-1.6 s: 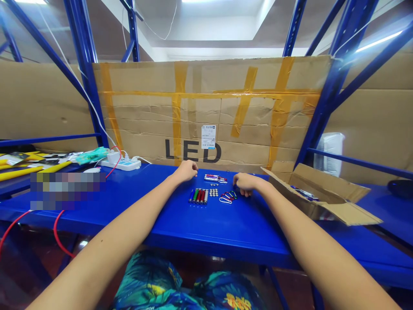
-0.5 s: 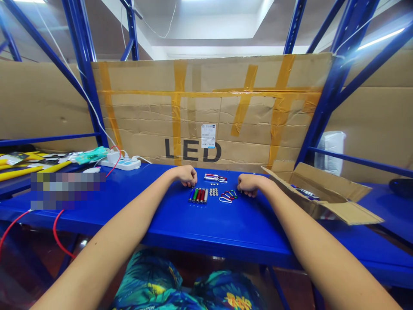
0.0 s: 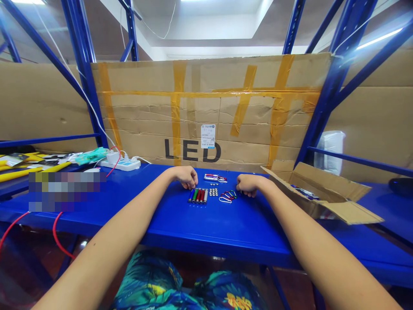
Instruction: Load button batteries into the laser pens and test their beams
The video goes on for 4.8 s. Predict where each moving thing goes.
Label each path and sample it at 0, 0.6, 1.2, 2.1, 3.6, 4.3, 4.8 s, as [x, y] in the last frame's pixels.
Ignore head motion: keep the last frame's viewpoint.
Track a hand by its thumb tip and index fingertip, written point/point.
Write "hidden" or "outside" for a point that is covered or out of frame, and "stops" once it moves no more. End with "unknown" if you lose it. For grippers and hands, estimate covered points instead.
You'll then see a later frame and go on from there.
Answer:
left hand: [193, 188]/[196, 185] [208, 175]/[211, 177] [214, 183]/[217, 185] [212, 185]/[212, 186] [211, 183]/[211, 183] [216, 176]/[218, 173] [212, 172]/[213, 174]
right hand: [241, 191]/[241, 193] [240, 191]/[240, 194] [229, 182]/[219, 183] [225, 185]/[215, 186] [225, 183]/[216, 183] [222, 174]/[220, 173] [220, 171]/[217, 172]

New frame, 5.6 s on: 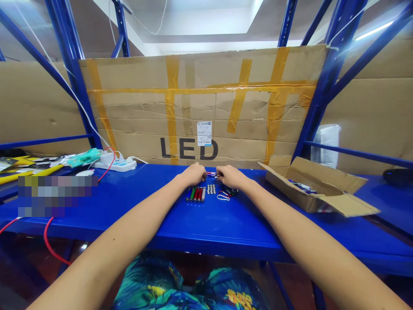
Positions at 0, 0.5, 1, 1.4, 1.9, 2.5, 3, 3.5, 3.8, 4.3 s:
left hand: [202, 179]/[204, 181] [199, 177]/[201, 176] [202, 176]/[201, 178] [204, 180]/[200, 182] [208, 180]/[204, 183] [202, 177]/[205, 179] [209, 181]/[208, 182] [211, 182]/[208, 184] [208, 177]/[206, 177] [189, 181]/[187, 178]
right hand: [220, 177]/[219, 178] [218, 177]/[218, 178] [209, 181]/[208, 182] [209, 182]/[209, 183] [212, 181]/[213, 182] [214, 179]/[214, 180] [215, 179]/[216, 181] [215, 179]/[217, 181] [217, 176]/[218, 178] [219, 177]/[220, 179]

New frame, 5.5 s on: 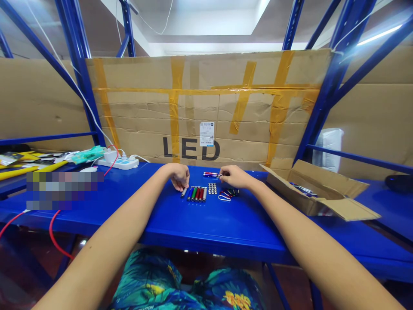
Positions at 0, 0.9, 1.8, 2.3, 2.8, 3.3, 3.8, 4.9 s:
silver carabiner clip: [220, 176] [220, 176] [217, 171] [215, 169] [216, 167] [215, 166] [215, 164] [220, 166]
left hand: [187, 190]/[187, 186] [188, 192]/[188, 187] [217, 173]/[216, 173] [213, 170]/[214, 168] [214, 171]/[214, 169] [215, 172]/[215, 171] [211, 166]/[211, 164] [201, 168]/[200, 165]
right hand: [221, 177]/[222, 180] [221, 178]/[222, 180] [215, 174]/[216, 176] [217, 174]/[210, 176] [217, 170]/[212, 172] [217, 170]/[213, 173] [218, 168]/[210, 167] [219, 169]/[217, 168]

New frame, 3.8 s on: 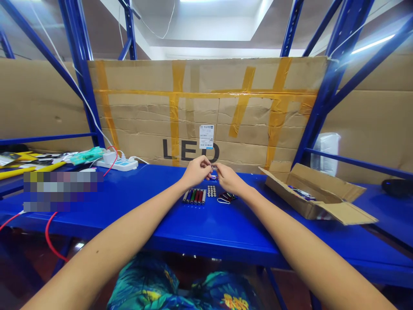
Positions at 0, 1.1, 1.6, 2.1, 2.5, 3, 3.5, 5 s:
silver carabiner clip: [214, 166] [219, 169] [229, 163] [231, 162] [230, 164] [228, 168] [227, 169] [241, 195]
left hand: [210, 169]/[210, 167] [200, 170]/[200, 167] [189, 173]/[190, 170] [185, 182]/[187, 180] [182, 186]/[185, 184] [185, 186]/[187, 185] [186, 188]/[188, 187] [194, 178]/[189, 174]
right hand: [217, 170]/[210, 169] [218, 171]/[216, 171] [225, 163]/[229, 165] [225, 163]/[231, 166] [226, 167]/[230, 169] [225, 170]/[228, 174] [225, 172]/[227, 175] [242, 199]/[242, 195]

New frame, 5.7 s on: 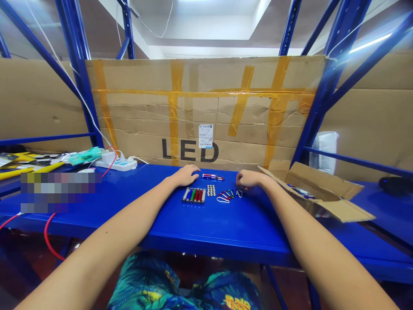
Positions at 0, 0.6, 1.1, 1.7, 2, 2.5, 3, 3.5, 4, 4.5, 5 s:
blue laser pen: [208, 177] [210, 178] [213, 163] [214, 167] [212, 171] [210, 172] [211, 173] [211, 175] [209, 178] [203, 174] [205, 175]
blue carabiner clip: [220, 179] [221, 172] [222, 164] [221, 169] [219, 173] hidden hidden hidden hidden hidden hidden
left hand: [199, 175]/[200, 172] [206, 180]/[206, 179] [209, 166]/[214, 164] [213, 167]/[219, 168] [213, 171]/[216, 171] [208, 171]/[209, 174] [210, 172]/[209, 178] [210, 175]/[210, 177] [206, 181]/[209, 182] [204, 177]/[202, 178] [209, 180]/[204, 181]
right hand: [241, 186]/[238, 188] [226, 181]/[222, 182] [217, 167]/[215, 163] [218, 172]/[224, 176] [216, 174]/[218, 179] [213, 173]/[212, 178] [215, 173]/[211, 176] [219, 174]/[216, 176] [219, 178]/[216, 179] [215, 176]/[213, 179] [214, 178]/[212, 181]

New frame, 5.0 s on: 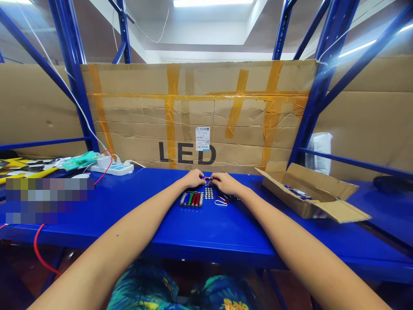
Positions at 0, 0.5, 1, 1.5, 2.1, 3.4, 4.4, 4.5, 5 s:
blue laser pen: [203, 178] hidden hidden hidden [176, 186] [177, 197] [178, 201] stops
left hand: [206, 183]/[202, 184] [209, 184]/[205, 185] [210, 185]/[206, 186] [203, 177]/[200, 177] [184, 185]/[183, 183] [180, 194]/[181, 190] [211, 179]/[213, 177] [212, 179]/[214, 176] [208, 174]/[208, 176]
right hand: [212, 180]/[210, 184] [214, 180]/[212, 184] [214, 180]/[213, 185] [219, 175]/[218, 181] [220, 177]/[219, 183] [218, 179]/[218, 184] [210, 180]/[214, 188] [211, 180]/[214, 187] [214, 179]/[213, 182]

